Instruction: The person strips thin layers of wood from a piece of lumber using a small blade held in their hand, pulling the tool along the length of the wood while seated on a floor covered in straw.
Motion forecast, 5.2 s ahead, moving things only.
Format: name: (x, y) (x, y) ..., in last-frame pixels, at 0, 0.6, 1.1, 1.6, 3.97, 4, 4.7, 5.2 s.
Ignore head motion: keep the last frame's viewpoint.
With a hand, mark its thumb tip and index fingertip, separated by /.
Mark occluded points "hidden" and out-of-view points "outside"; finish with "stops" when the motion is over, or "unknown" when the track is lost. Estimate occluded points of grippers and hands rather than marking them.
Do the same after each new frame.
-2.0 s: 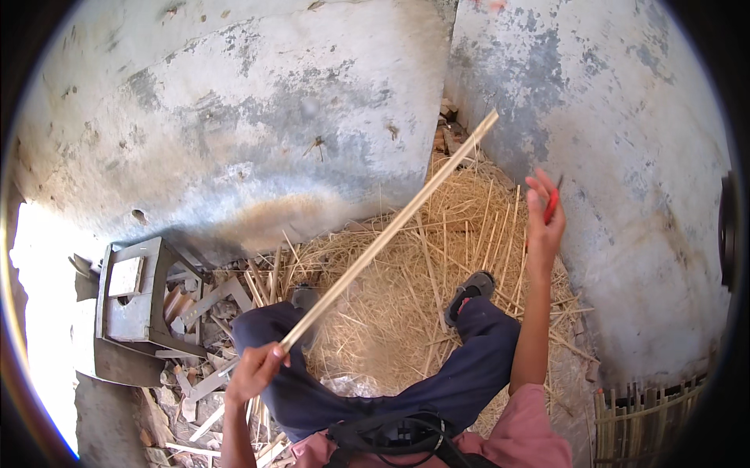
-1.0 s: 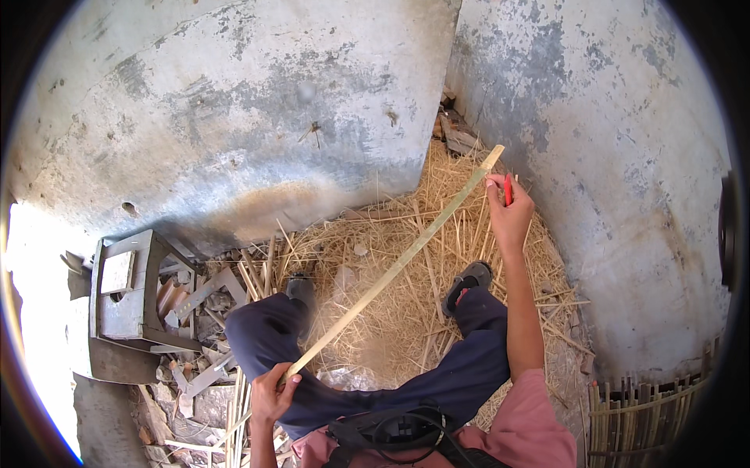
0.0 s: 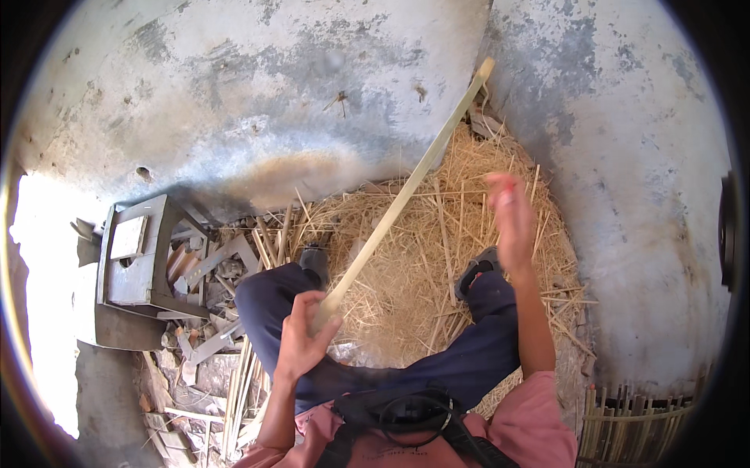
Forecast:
long bamboo strip: (404, 195) (454, 173) (453, 174) (446, 163) (443, 233) (439, 231) (366, 177) (408, 157)
red-handled knife: (506, 187) (404, 288) (404, 288) (400, 280) (528, 140) (527, 139) (464, 238) (403, 270)
left hand: (338, 320)/(323, 296) (401, 306)/(369, 282) (403, 299)/(369, 287) (396, 290)/(368, 286) (344, 353)/(330, 352) (342, 352)/(328, 351) (330, 313)/(311, 300) (371, 311)/(339, 287)
right hand: (492, 196)/(489, 182) (397, 299)/(399, 284) (398, 299)/(400, 281) (392, 291)/(400, 271) (528, 139)/(525, 137) (527, 139)/(524, 137) (446, 249)/(466, 249) (400, 280)/(406, 272)

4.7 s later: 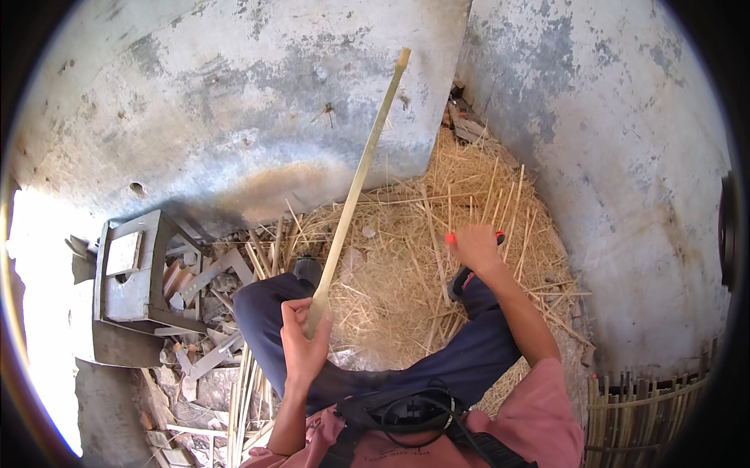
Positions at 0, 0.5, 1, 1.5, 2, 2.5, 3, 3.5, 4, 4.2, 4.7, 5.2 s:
long bamboo strip: (357, 184) (396, 162) (425, 160) (420, 155) (418, 146) (424, 143) (416, 182) (410, 229) (418, 245) (418, 247) (418, 245) (422, 237)
red-handled knife: (455, 239) (397, 269) (382, 295) (381, 291) (383, 280) (388, 270) (421, 221) (454, 173) (481, 152) (480, 154) (479, 154) (483, 177)
left hand: (329, 316)/(310, 304) (369, 310)/(337, 289) (382, 306)/(353, 293) (376, 299)/(352, 295) (376, 290)/(355, 291) (363, 289)/(353, 288) (357, 310)/(346, 311) (352, 341)/(343, 343) (347, 360)/(342, 360) (348, 363)/(342, 364) (350, 359)/(341, 358) (351, 347)/(344, 348)
right hand: (437, 250)/(457, 249) (395, 278)/(401, 271) (378, 307)/(377, 288) (376, 302)/(379, 285) (375, 292)/(383, 272) (382, 280)/(388, 263) (416, 225)/(417, 216) (455, 172)/(453, 173) (477, 152)/(477, 153) (478, 155)/(479, 154) (478, 153)/(473, 158) (484, 159)/(472, 163)

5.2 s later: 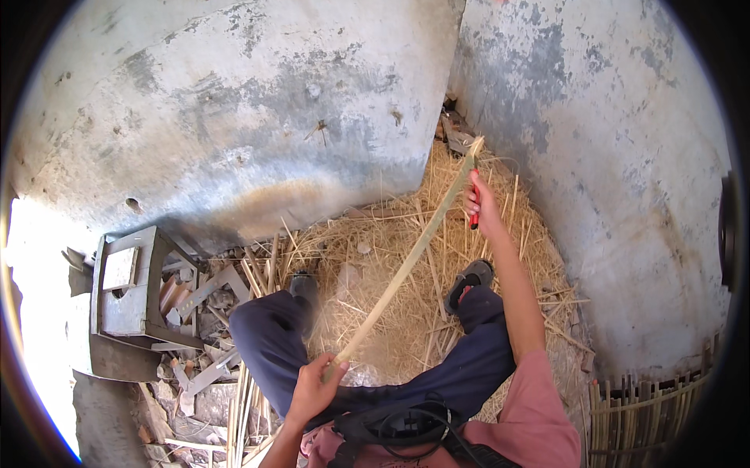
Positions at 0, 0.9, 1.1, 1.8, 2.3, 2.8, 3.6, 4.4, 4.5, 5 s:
long bamboo strip: (415, 254) (398, 189) (394, 175) (404, 167) (395, 162) (388, 159) (388, 158) (396, 161) stops
red-handled knife: (475, 191) (402, 239) (396, 254) (387, 271) (374, 285) (368, 296) stops
left hand: (346, 364)/(340, 365) (363, 314)/(355, 311) (366, 309)/(356, 304) (372, 305)/(367, 300) (379, 306)/(369, 293) (378, 309)/(361, 306) (375, 307)/(355, 298) (373, 306)/(353, 303) stops
right hand: (475, 173)/(464, 177) (392, 249)/(392, 238) (382, 265)/(385, 248) (372, 287)/(369, 270) (370, 302)/(371, 284) (366, 312)/(367, 293) (371, 304)/(366, 288) (369, 306)/(369, 294) (369, 306)/(368, 293) (368, 306)/(366, 288)

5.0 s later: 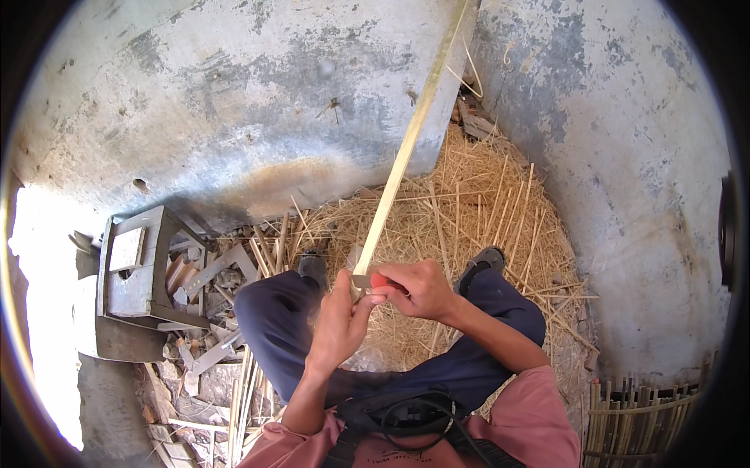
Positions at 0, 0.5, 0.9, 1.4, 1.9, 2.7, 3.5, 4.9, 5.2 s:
long bamboo strip: (409, 142) (404, 135) (405, 135) (399, 130) (394, 132) (411, 135) (410, 133) (398, 199) (394, 218)
red-handled knife: (379, 281) (378, 273) (378, 280) (374, 278) (372, 272) (380, 266) (373, 273) (411, 207) (431, 175)
left hand: (383, 293)/(356, 289) (382, 286)/(357, 291) (384, 292)/(370, 286) (379, 287)/(362, 283) (376, 282)/(352, 279) (370, 277)/(359, 283) (382, 285)/(367, 278) (357, 322)/(348, 329) (350, 345)/(342, 353)
right hand: (376, 291)/(375, 273) (377, 285)/(376, 267) (376, 291)/(375, 277) (377, 289)/(375, 271) (375, 284)/(375, 266) (377, 279)/(381, 261) (375, 286)/(376, 266) (406, 214)/(410, 205) (426, 180)/(425, 176)

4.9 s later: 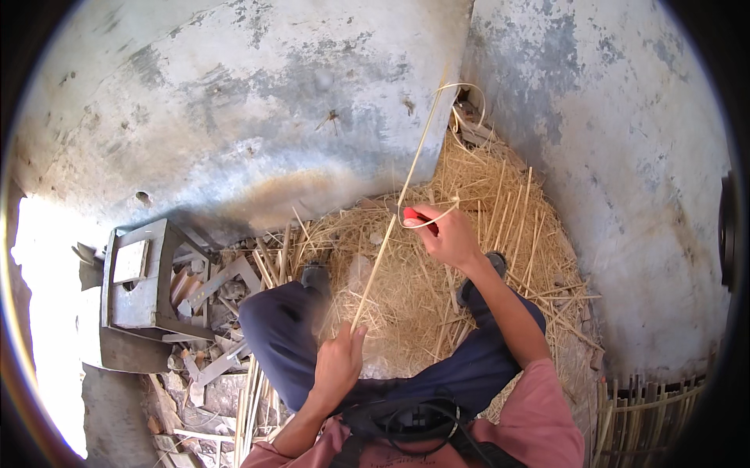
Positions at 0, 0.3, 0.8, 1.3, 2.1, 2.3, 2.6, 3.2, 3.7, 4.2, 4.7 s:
long bamboo strip: (398, 208) (395, 227) (392, 248) (371, 210) (414, 157) (416, 158) (420, 154) (413, 153) (411, 149) (470, 183) (405, 160)
red-handled knife: (411, 215) (430, 183) (448, 134) (451, 228) (390, 294) (391, 297) (390, 296) (390, 292) (391, 281) (429, 213) (426, 251)
left hand: (361, 329)/(353, 337) (355, 353)/(347, 361) (349, 370)/(342, 379) (333, 335)/(332, 341) (392, 309)/(367, 299) (394, 310)/(370, 302) (396, 307)/(369, 299) (392, 300)/(367, 293) (388, 292)/(366, 300) (406, 318)/(383, 317) (379, 297)/(361, 299)
right hand: (407, 222)/(410, 214) (425, 189)/(424, 185) (447, 136)/(445, 145) (445, 234)/(450, 228) (385, 307)/(383, 291) (387, 309)/(383, 292) (385, 308)/(382, 290) (383, 303)/(386, 287) (383, 291)/(388, 277) (421, 222)/(423, 216) (417, 260)/(420, 253)

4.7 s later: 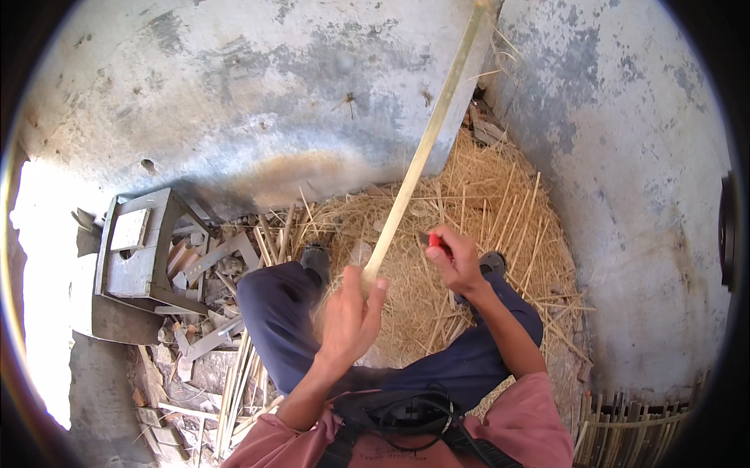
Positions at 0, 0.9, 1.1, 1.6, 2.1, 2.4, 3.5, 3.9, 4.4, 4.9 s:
long bamboo strip: (424, 147) (448, 143) (446, 141) (441, 148) (437, 163) (432, 192) (418, 155) (426, 152) (423, 149) (413, 143)
red-handled knife: (435, 241) (401, 282) (399, 279) (410, 255) (425, 231) (461, 181) (389, 279) (391, 281) (389, 278) (386, 267)
left hand: (384, 282)/(366, 284) (410, 293)/(383, 284) (406, 290)/(381, 284) (400, 282)/(380, 283) (392, 299)/(372, 299) (381, 321)/(364, 322) (399, 293)/(374, 284) (401, 293)/(380, 282) (395, 290)/(379, 281) (388, 278)/(370, 283)
right hand: (425, 249)/(428, 243) (389, 299)/(392, 277) (389, 297)/(392, 273) (398, 266)/(407, 255) (416, 237)/(425, 233) (453, 184)/(453, 181) (383, 289)/(389, 277) (384, 292)/(388, 281) (382, 288)/(385, 276) (379, 279)/(385, 265)

